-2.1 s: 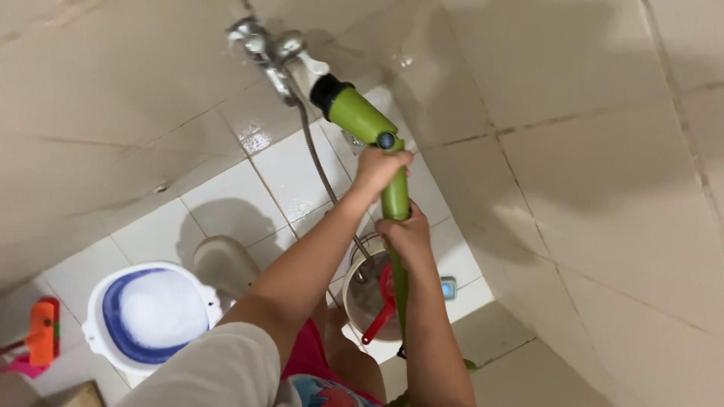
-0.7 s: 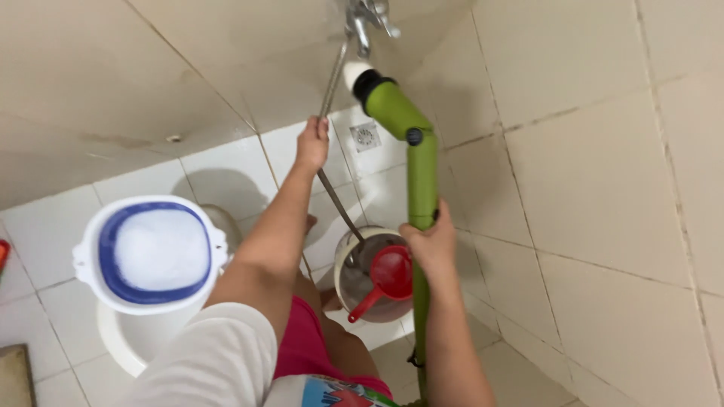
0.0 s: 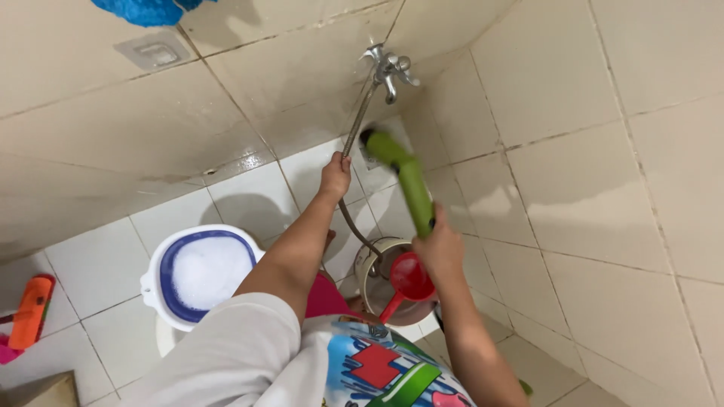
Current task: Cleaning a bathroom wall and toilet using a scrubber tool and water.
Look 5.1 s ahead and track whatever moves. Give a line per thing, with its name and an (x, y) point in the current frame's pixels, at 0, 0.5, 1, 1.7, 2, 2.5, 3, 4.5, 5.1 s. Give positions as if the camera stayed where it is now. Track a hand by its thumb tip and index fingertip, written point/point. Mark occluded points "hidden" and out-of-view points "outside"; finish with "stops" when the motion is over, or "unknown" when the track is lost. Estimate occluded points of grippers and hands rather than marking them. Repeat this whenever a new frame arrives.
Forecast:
green electric scrubber: (421, 213) (436, 250) (404, 244) (389, 223) (378, 218) (375, 211) (380, 196) (397, 183) (409, 183)
metal shower hose: (340, 187) (349, 182) (354, 178) (333, 180) (330, 175) (327, 165) stops
left hand: (348, 156)/(345, 158) (354, 158)/(352, 159) (352, 140)/(366, 155) (338, 156)/(341, 154) (333, 158)/(332, 157) (334, 144)/(334, 143) stops
right hand: (421, 236)/(436, 198) (422, 251)/(430, 255) (412, 242)/(405, 237) (386, 241)/(373, 226) (359, 229)/(375, 194) (358, 226)/(371, 196) (371, 214)/(378, 177) (394, 204)/(389, 168) (404, 206)/(402, 170)

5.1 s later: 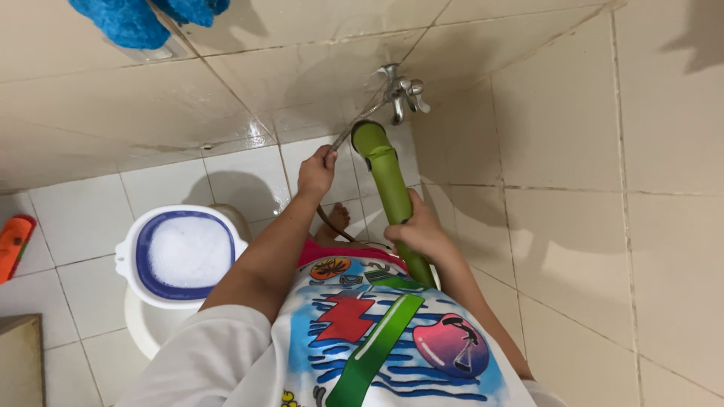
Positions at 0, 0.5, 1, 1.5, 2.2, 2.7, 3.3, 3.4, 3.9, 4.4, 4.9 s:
green electric scrubber: (398, 210) (400, 221) (394, 209) (387, 209) (385, 208) (408, 201) (392, 234) (391, 239) (378, 255) (365, 264) (357, 278)
metal shower hose: (324, 167) (321, 167) (322, 170) (321, 171) (321, 171) (315, 171) (314, 186) (315, 187) (309, 186) (300, 189) (298, 195)
left hand: (335, 151)/(332, 149) (331, 155)/(329, 152) (334, 160)/(331, 153) (332, 161)/(331, 154) (331, 162)/(327, 152) (328, 162)/(324, 162) (325, 174)/(321, 177) (326, 176)/(323, 178) (320, 175)/(315, 176) (310, 177)/(309, 175) (305, 185)/(308, 180)
right hand: (388, 234)/(394, 195) (390, 245)/(400, 202) (386, 227)/(394, 189) (381, 229)/(383, 189) (378, 231)/(377, 191) (397, 223)/(405, 185) (381, 261)/(388, 216) (381, 262)/(384, 222) (372, 280)/(376, 239) (361, 287)/(360, 244) (352, 306)/(350, 259)

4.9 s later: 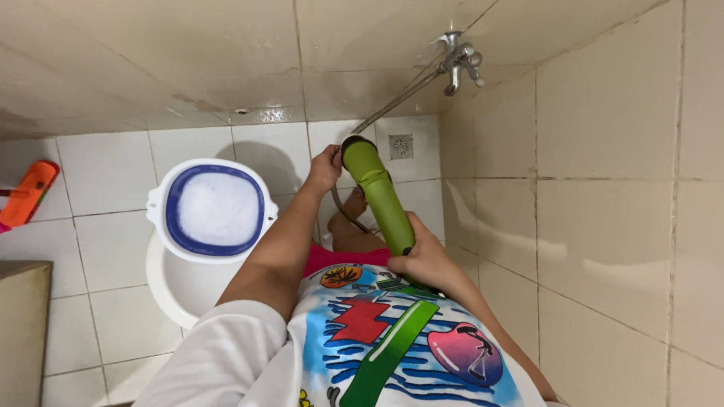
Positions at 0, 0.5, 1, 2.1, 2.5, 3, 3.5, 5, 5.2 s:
green electric scrubber: (398, 236) (404, 230) (410, 218) (454, 164) (450, 168) (292, 236) (257, 248) (420, 209) (431, 204)
metal shower hose: (335, 161) (337, 165) (334, 166) (385, 175) stops
left hand: (340, 154)/(342, 150) (346, 159)/(349, 156) (346, 159)/(348, 161) (356, 146)/(351, 135) (339, 133)/(344, 132) (223, 205)/(230, 197) (225, 228)/(226, 221) (428, 136)/(426, 137) (425, 128)/(424, 130)
right hand: (391, 262)/(391, 218) (398, 254)/(400, 216) (402, 244)/(405, 205) (442, 180)/(467, 138) (439, 184)/(459, 145) (292, 264)/(289, 231) (258, 269)/(260, 242) (411, 222)/(439, 177) (418, 222)/(425, 189)

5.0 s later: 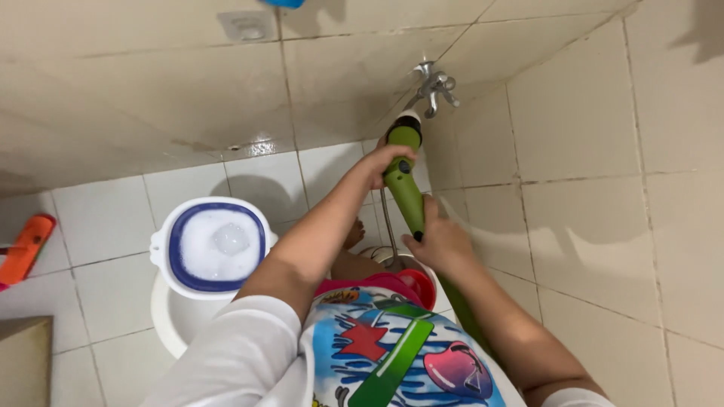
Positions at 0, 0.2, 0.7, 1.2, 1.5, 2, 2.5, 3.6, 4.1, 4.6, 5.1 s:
green electric scrubber: (415, 224) (424, 218) (384, 208) (334, 198) (329, 189) (324, 180) stops
left hand: (414, 155)/(412, 156) (410, 148)/(410, 150) (409, 145)/(395, 108) (383, 143)/(398, 102) (381, 138)/(401, 100) (379, 135)/(401, 101) (376, 133)/(399, 98) (377, 134)/(381, 117) (380, 132)/(384, 116) stops
right hand: (408, 237)/(429, 192) (414, 236)/(417, 205) (372, 219)/(387, 198) (316, 201)/(348, 188) (308, 189)/(344, 180) (305, 182)/(337, 178) (299, 175)/(335, 171) (299, 175)/(333, 171) (298, 176)/(332, 172) (298, 181)/(331, 175) (304, 183)/(339, 173)

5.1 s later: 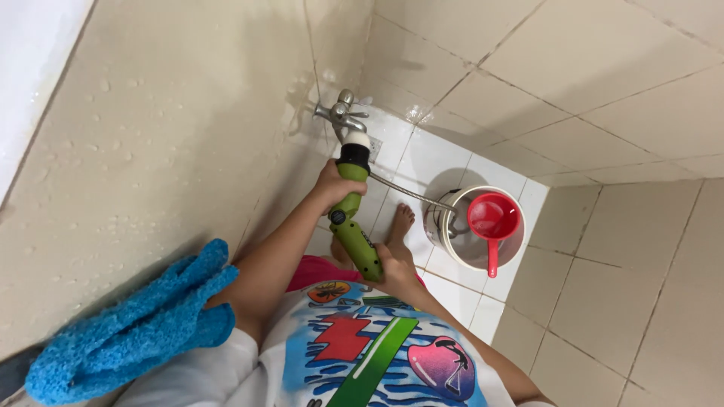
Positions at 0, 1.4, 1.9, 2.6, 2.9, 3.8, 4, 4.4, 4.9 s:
green electric scrubber: (369, 266) (372, 271) (378, 266) (377, 265) (373, 260) (370, 250) (370, 249) (366, 246) (384, 241)
left hand: (365, 188)/(352, 169) (367, 195)/(351, 175) (374, 188)/(357, 165) (366, 185)/(349, 162) (358, 182)/(338, 159) (347, 174)/(327, 154) (346, 171)/(324, 153) (343, 168)/(328, 158) (349, 163)/(338, 154)
right hand: (362, 281)/(372, 246) (362, 290)/(375, 254) (369, 283)/(382, 247) (370, 284)/(379, 241) (365, 282)/(375, 238) (365, 275)/(369, 232) (363, 271)/(367, 228) (361, 268)/(362, 228) (384, 264)/(382, 217)

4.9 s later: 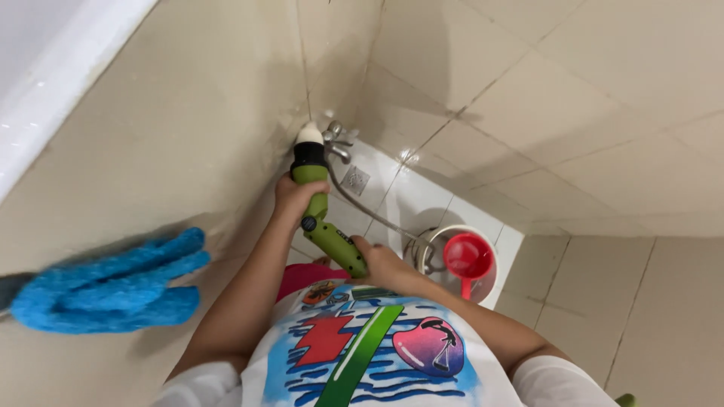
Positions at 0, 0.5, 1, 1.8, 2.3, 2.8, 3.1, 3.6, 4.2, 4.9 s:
green electric scrubber: (352, 261) (386, 246) (396, 243) (401, 262) (423, 251) (415, 292) (428, 311) (443, 384) outside outside
left hand: (326, 185)/(318, 177) (337, 179)/(327, 175) (341, 188)/(329, 187) (338, 242)/(327, 248) (314, 276)/(350, 259) (340, 301)/(347, 296) (336, 319)/(346, 315) (317, 367)/(328, 365) (320, 406)/(329, 399) outside
right hand: (349, 283)/(352, 238) (388, 270)/(375, 229) (408, 268)/(392, 238) (419, 282)/(395, 256) (389, 268)/(393, 265) (462, 305)/(447, 299) (563, 364)/(517, 350) outside outside outside

